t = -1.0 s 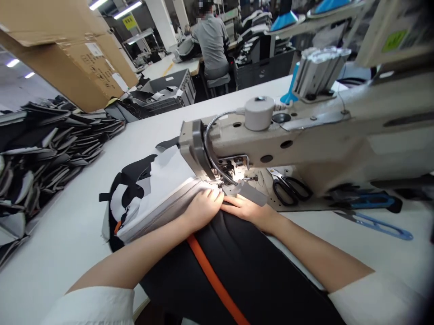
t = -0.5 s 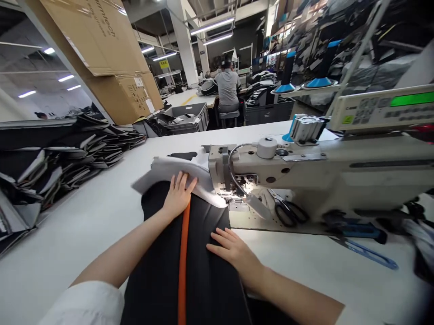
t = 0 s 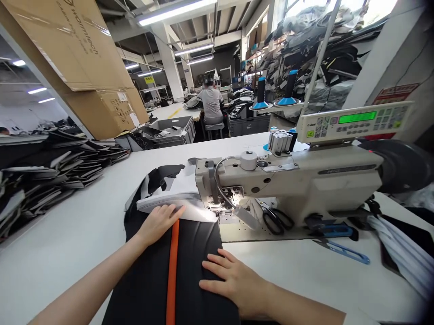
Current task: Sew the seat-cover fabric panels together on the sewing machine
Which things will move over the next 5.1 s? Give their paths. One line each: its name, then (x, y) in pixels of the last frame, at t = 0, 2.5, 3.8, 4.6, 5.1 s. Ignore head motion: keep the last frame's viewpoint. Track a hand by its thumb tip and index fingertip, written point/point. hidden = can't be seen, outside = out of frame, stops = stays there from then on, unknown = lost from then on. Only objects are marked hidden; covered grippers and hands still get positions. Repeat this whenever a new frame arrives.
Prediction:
black and grey seat cover with orange stripe: (175, 235) (189, 256) (172, 251) (161, 275) (179, 258)
left hand: (166, 211)/(182, 204) (208, 229)/(216, 223) (153, 237)/(170, 218) outside (191, 222)/(194, 208)
right hand: (222, 314)/(201, 285) (225, 258)/(214, 251) (227, 280)/(207, 281) (172, 252)/(166, 251) (174, 265)/(171, 259)

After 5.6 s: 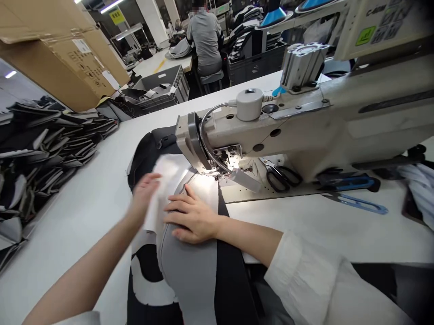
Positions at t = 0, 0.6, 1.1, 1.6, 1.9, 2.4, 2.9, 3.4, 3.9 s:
left hand: (161, 185)/(168, 185) (206, 196)/(213, 192) (204, 187)/(205, 185) unknown
right hand: (170, 231)/(163, 220) (192, 268)/(182, 242) (202, 239)/(196, 227) (202, 220)/(200, 221) (201, 221)/(202, 224) (204, 229)/(204, 228) (204, 230)/(204, 228) (209, 223)/(205, 224) (217, 241)/(207, 243)

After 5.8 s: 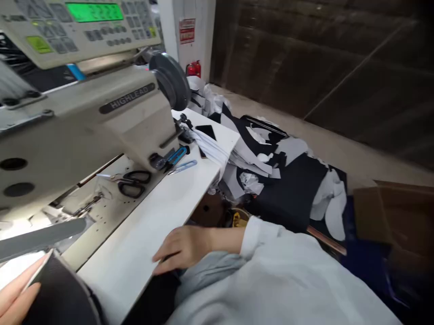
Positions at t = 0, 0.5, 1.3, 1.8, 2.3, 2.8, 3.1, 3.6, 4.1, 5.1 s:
white strip with black edge: hidden hidden (150, 258) (120, 275) (128, 291) (125, 265) (123, 263) (126, 277) (131, 252) (101, 294)
white strip with black edge: hidden hidden (147, 261) (117, 277) (125, 294) (136, 212) (116, 183) (126, 172) (130, 172) (130, 172)
right hand: (169, 269)/(157, 275) (246, 181)/(246, 180) (84, 248)/(64, 255) (113, 245)/(111, 253) (118, 273)/(119, 282) (123, 190)/(127, 196) (123, 203)/(105, 193) (121, 199)/(109, 189) (91, 232)/(73, 245) (82, 311)/(56, 272)

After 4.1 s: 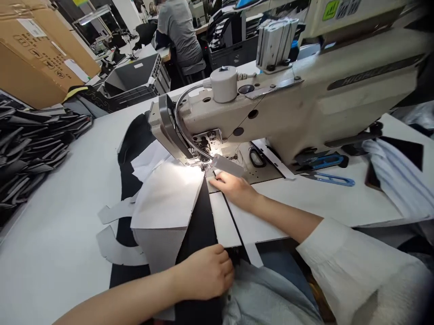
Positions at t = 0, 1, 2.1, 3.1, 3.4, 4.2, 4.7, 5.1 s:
black and grey seat cover with orange stripe: (166, 221) (160, 213) (167, 222) (164, 224) (167, 220) (172, 218) (163, 218) (169, 217)
white strip with black edge: (239, 219) (215, 228) (214, 249) (214, 248) (214, 245) hidden hidden hidden
left hand: (232, 282)/(233, 273) (194, 298)/(162, 305) (187, 195)/(196, 177) (185, 193)/(196, 177) (187, 191)/(198, 177) (199, 185)/(204, 177) (190, 195)/(201, 179) (199, 191)/(211, 178)
right hand: (225, 183)/(213, 184) (205, 226)/(202, 191) (203, 212)/(194, 207) (209, 227)/(209, 221) (209, 229)/(203, 207) (210, 221)/(199, 212) (191, 229)/(185, 215) (200, 221)/(195, 210)

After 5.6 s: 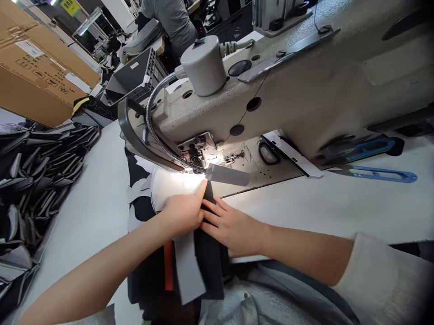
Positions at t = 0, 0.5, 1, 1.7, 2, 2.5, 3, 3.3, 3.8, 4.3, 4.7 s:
black and grey seat cover with orange stripe: (176, 221) (173, 221) (174, 217) (171, 219) (172, 218) (174, 217) (175, 215) (173, 213) (175, 214) (175, 214) (181, 209)
white strip with black edge: hidden hidden hidden (215, 212) (215, 209) (217, 216) (216, 199) (216, 190) (215, 194) hidden hidden
left hand: (198, 207)/(204, 183) (190, 201)/(208, 184) (196, 196)/(209, 185) (197, 192)/(213, 187) (200, 192)/(216, 186) (199, 194)/(216, 191) (198, 196)/(213, 193) (197, 195)/(206, 191) (199, 192)/(208, 194) unknown
right hand: (214, 241)/(200, 221) (199, 232)/(195, 222) (211, 217)/(201, 212) (212, 185)/(210, 189) (215, 180)/(212, 186) (222, 226)/(216, 217) (215, 222)/(209, 222) (213, 217)/(208, 216) (223, 218)/(217, 211) (222, 226)/(212, 215) (225, 223)/(216, 217)

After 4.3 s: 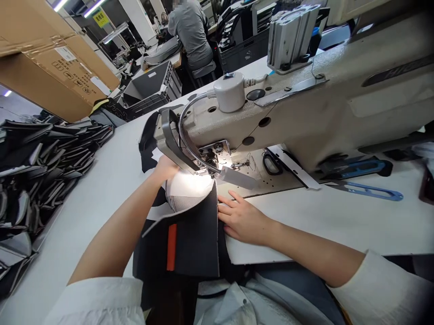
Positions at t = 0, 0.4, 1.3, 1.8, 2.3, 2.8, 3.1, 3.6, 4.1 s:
black and grey seat cover with orange stripe: (182, 212) (188, 209) (186, 214) (186, 210) (181, 210) (180, 203) (180, 201) (179, 200) (177, 196)
right hand: (224, 227)/(215, 217) (227, 225)/(218, 220) (227, 229)/(217, 217) (220, 215)/(213, 207) unknown

